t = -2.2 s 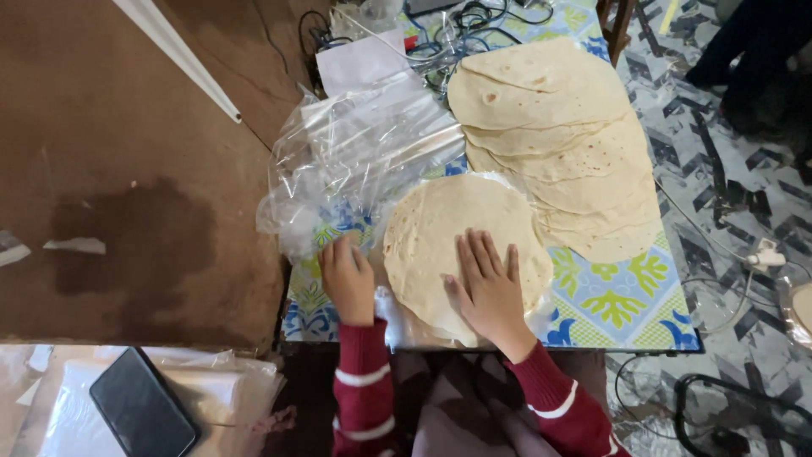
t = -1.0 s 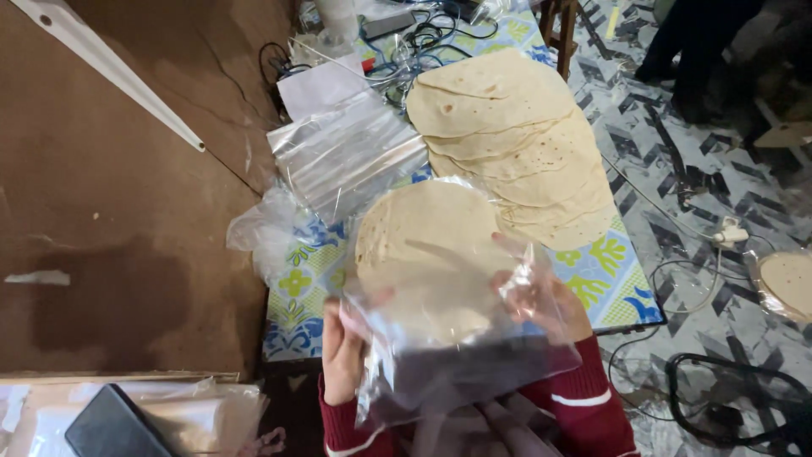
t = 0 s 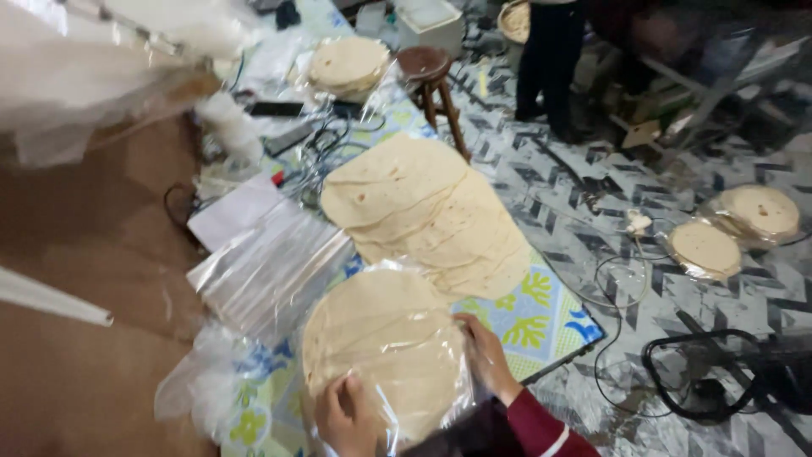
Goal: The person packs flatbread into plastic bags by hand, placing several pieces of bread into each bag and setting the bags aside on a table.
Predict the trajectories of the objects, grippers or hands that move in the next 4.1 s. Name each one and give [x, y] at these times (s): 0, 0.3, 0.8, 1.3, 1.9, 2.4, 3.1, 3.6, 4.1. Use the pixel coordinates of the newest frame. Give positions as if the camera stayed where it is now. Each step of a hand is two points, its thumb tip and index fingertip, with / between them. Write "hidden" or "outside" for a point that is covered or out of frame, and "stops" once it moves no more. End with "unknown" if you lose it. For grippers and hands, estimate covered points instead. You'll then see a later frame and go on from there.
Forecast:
clear plastic sheet: [400, 368] [400, 365] [401, 366] [400, 369] [398, 365] [400, 378] [435, 427] outside [464, 394]
right hand: [464, 335]/[457, 316] [467, 338]/[457, 317] [466, 336]/[457, 318] [464, 340]/[455, 322] [470, 338]/[461, 326] [445, 402]/[438, 381] [437, 440]/[422, 449] outside/[418, 454] [588, 313]/[580, 313]

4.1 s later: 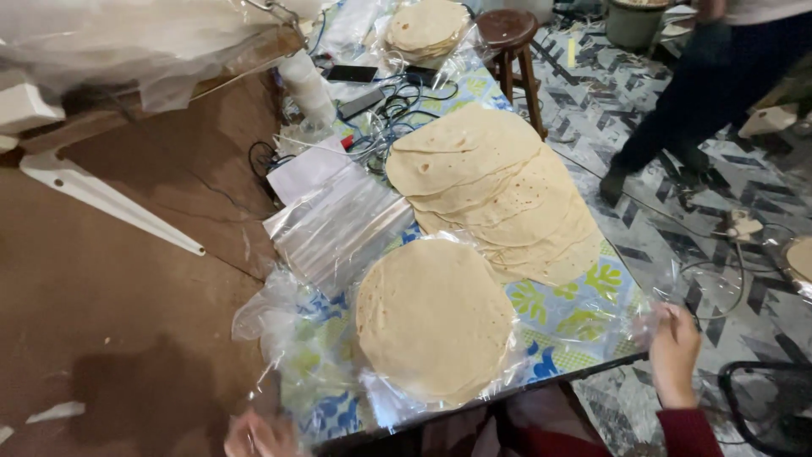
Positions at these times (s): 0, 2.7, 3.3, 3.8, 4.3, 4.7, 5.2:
clear plastic sheet: [507, 362] [452, 420] [462, 416] [449, 415] [454, 406] [470, 422] [508, 370]
clear plastic offcut: [273, 394] [239, 278] stops
left hand: [280, 441]/[275, 431] [363, 408]/[385, 429] [385, 420]/[399, 397] [383, 420]/[395, 413] [393, 427]/[371, 394] [418, 437]/[383, 395] [447, 397]/[447, 399]
right hand: [660, 309]/[651, 307] [511, 365]/[508, 377] [519, 354]/[508, 366] [507, 359]/[499, 369] [512, 359]/[504, 372] [519, 358]/[509, 367] [591, 341]/[576, 329]

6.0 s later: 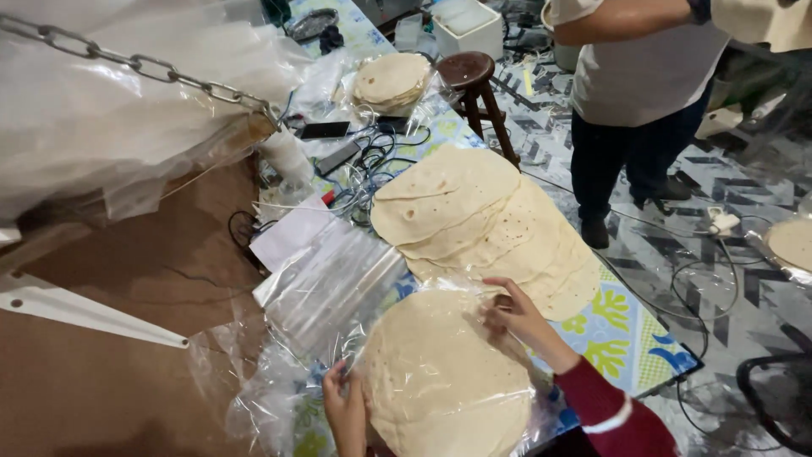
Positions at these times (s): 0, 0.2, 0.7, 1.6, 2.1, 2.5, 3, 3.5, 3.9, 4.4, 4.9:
clear plastic sheet: [438, 362] [446, 361] [438, 366] [440, 373] [434, 374] [434, 369] [428, 373] [418, 363] [440, 364] [456, 371] [457, 362]
left hand: [356, 370]/[345, 363] [368, 410]/[358, 398] [383, 440]/[397, 441] outside outside outside outside [368, 375]/[335, 354] [403, 355]/[365, 337] [404, 321]/[385, 302] [389, 317]/[378, 308]
right hand: [488, 308]/[486, 283] [515, 344]/[504, 311] [518, 373]/[507, 353] [528, 363]/[521, 350] [533, 370]/[525, 355] [542, 388]/[532, 376] [536, 406]/[527, 400] [459, 338]/[450, 301] [463, 320]/[470, 286] [424, 319]/[417, 287] [416, 245]/[418, 215]

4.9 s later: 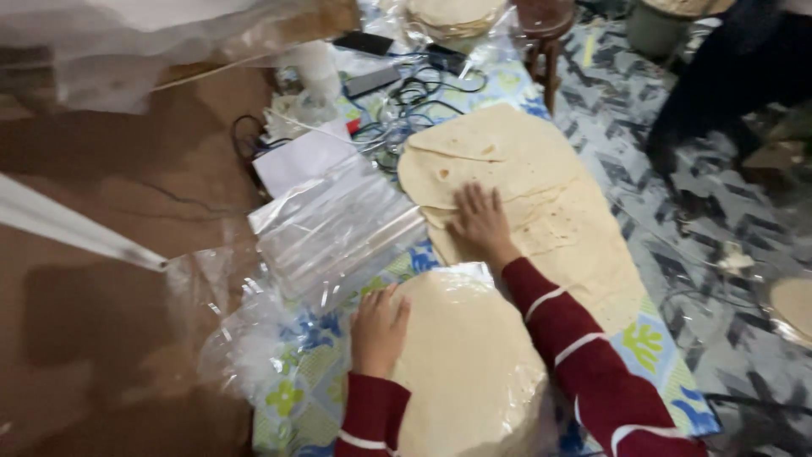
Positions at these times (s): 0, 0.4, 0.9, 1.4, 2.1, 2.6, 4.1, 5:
round flatbread: [488, 171] [494, 164] [495, 152] [498, 151] [496, 155] [504, 137] [587, 298] [573, 324]
round flatbread: [476, 133] [476, 133] [476, 133] [476, 133] [493, 130] [495, 107] [498, 206] [498, 206]
right hand: [448, 222]/[459, 190] [434, 192]/[452, 167] [434, 181]/[441, 145] [447, 159]/[455, 148] [499, 149]/[497, 143] [543, 104]/[545, 88] [620, 265]/[618, 252] [589, 321]/[605, 300]

